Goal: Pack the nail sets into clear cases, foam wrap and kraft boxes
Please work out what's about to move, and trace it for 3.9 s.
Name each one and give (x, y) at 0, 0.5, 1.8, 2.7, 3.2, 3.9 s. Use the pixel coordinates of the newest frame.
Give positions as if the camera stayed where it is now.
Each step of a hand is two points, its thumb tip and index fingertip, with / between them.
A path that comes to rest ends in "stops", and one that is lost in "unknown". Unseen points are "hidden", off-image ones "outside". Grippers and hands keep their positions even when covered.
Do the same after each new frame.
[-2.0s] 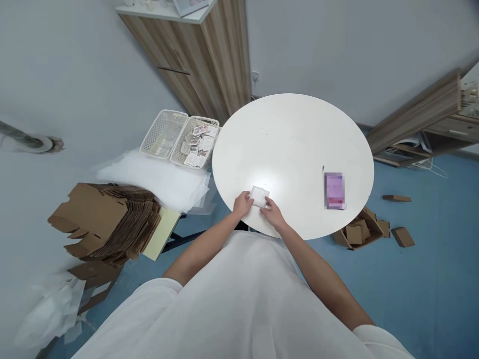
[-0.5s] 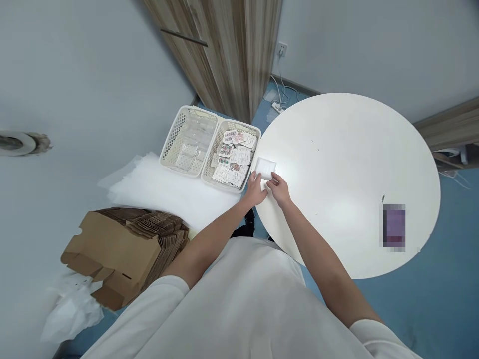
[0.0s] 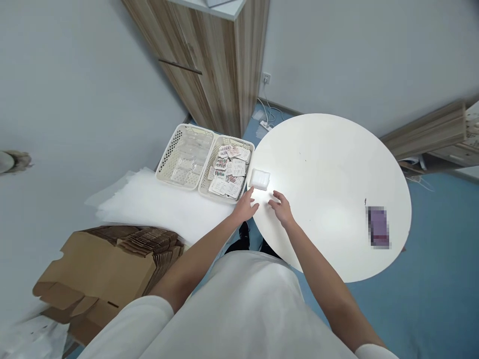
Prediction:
brown kraft mailer box: (94, 279) (94, 279) (105, 285) (88, 289) (93, 285) (257, 229)
left hand: (259, 205)/(254, 187) (234, 239)/(232, 226) (142, 306)/(140, 300) (113, 322)/(127, 309) (122, 322)/(99, 314) (230, 253)/(227, 243)
right hand: (272, 201)/(275, 192) (267, 219)/(264, 211) (145, 252)/(144, 249) (132, 269)/(146, 242) (139, 258)/(146, 245) (310, 238)/(300, 226)

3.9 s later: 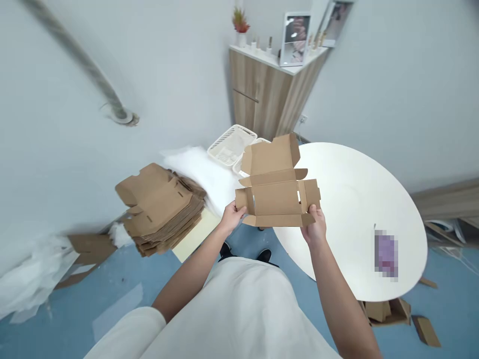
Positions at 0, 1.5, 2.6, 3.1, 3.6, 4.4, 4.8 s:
brown kraft mailer box: (275, 189) (330, 224) (333, 228) (329, 228) (320, 225) stops
left hand: (247, 207)/(246, 203) (300, 239)/(308, 228) (306, 237)/(319, 217) (305, 240)/(316, 216) (292, 223)/(290, 213) (299, 224)/(297, 220) (296, 223)/(296, 220)
right hand: (314, 204)/(308, 200) (353, 239)/(359, 236) (349, 236)/(345, 226) (322, 253)/(333, 231) (320, 251)/(329, 230) (314, 251)/(326, 228) (314, 254)/(325, 229)

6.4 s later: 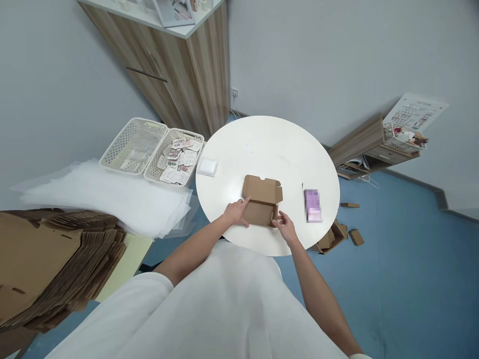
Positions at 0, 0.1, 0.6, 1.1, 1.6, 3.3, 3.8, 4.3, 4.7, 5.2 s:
white foam-wrapped nail case: (208, 167) (208, 167) (208, 167) (208, 167) (208, 167) (204, 163) (222, 182) (269, 201) (274, 208) (277, 210)
brown kraft mailer box: (260, 203) (260, 204) (262, 203) (263, 204) (271, 197) stops
left hand: (249, 228)/(250, 199) (250, 228)/(250, 199) (252, 226)/(248, 199) (249, 223)/(248, 209) (253, 217)/(254, 202) unknown
right hand: (275, 220)/(280, 211) (274, 219)/(277, 211) (276, 219)/(277, 216) (277, 219)/(277, 217) (284, 215)/(281, 213) (217, 171)/(214, 171) (232, 190)/(231, 189) (271, 209)/(270, 204) (273, 215)/(272, 207) (274, 214)/(275, 206)

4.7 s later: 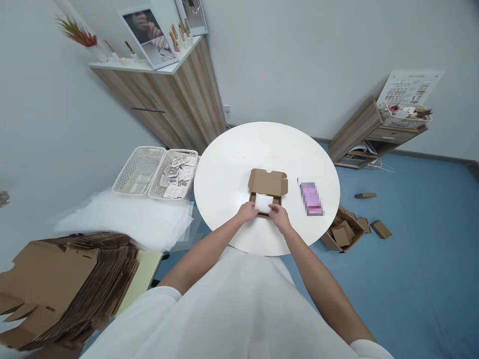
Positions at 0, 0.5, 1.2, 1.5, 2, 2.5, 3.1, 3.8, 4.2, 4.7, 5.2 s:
brown kraft mailer box: (266, 193) (266, 193) (265, 196) (263, 196) (260, 212) (260, 217) (260, 217) (261, 208) (260, 206) (259, 207) (260, 210)
left hand: (258, 212)/(257, 212) (256, 211)/(254, 210) (243, 179)/(249, 186) (237, 183)/(250, 188) (237, 193)/(247, 200) (248, 221)/(240, 208) (240, 232)/(242, 218) (246, 209)/(246, 202) (245, 206)/(245, 199) (242, 200)/(244, 199) (243, 212)/(243, 204)
right hand: (270, 213)/(269, 206) (271, 212)/(272, 204) (291, 186)/(282, 185) (290, 189)/(279, 187) (290, 199)/(278, 201) (275, 222)/(279, 213) (278, 234)/(278, 221) (279, 204)/(277, 208) (276, 198)/(276, 208) (276, 203)/(274, 199) (277, 214)/(276, 205)

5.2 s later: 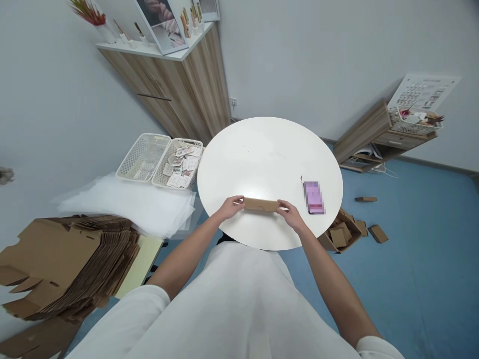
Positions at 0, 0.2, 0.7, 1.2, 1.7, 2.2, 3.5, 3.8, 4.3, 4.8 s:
brown kraft mailer box: (261, 205) (261, 205) (254, 216) (255, 222) (303, 237) (398, 234) hidden hidden hidden hidden
left hand: (245, 206)/(245, 198) (245, 211)/(245, 200) (240, 216)/(237, 210) (242, 215)/(244, 209) (291, 225)/(290, 220) (367, 241)/(364, 226) (196, 227)/(195, 221) (183, 223)/(181, 217) (169, 201)/(169, 197) (178, 173)/(177, 167)
right hand: (278, 210)/(277, 201) (278, 214)/(277, 205) (270, 224)/(272, 217) (271, 225)/(273, 221) (321, 245)/(317, 245) (400, 268)/(402, 266) (222, 222)/(222, 219) (210, 209)/(209, 207) (188, 190)/(189, 190) (175, 164)/(181, 164)

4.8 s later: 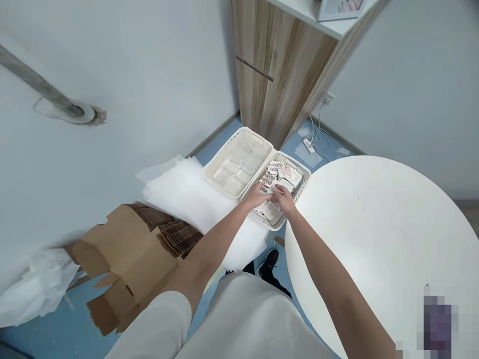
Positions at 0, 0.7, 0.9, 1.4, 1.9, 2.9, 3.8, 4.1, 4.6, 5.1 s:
card of patterned press-on nails: (267, 186) (271, 187) (276, 199) (307, 244) (369, 318) (384, 344) (358, 308) (324, 266) (302, 241) (303, 242)
left hand: (269, 197)/(266, 183) (267, 195)/(264, 186) (267, 201)/(265, 194) (298, 249)/(293, 239) (355, 311)/(353, 302) (378, 334)/(372, 332) (345, 315)/(359, 292) (311, 270)/(322, 253) (292, 246)/(301, 233) (291, 253)/(296, 235)
right hand: (274, 189)/(274, 185) (280, 191)/(278, 186) (289, 207)/(285, 200) (325, 267)/(322, 252) (393, 331)/(379, 311) outside/(399, 331) (359, 325)/(368, 299) (326, 282)/(333, 260) (302, 253)/(310, 236) (306, 261)/(314, 247)

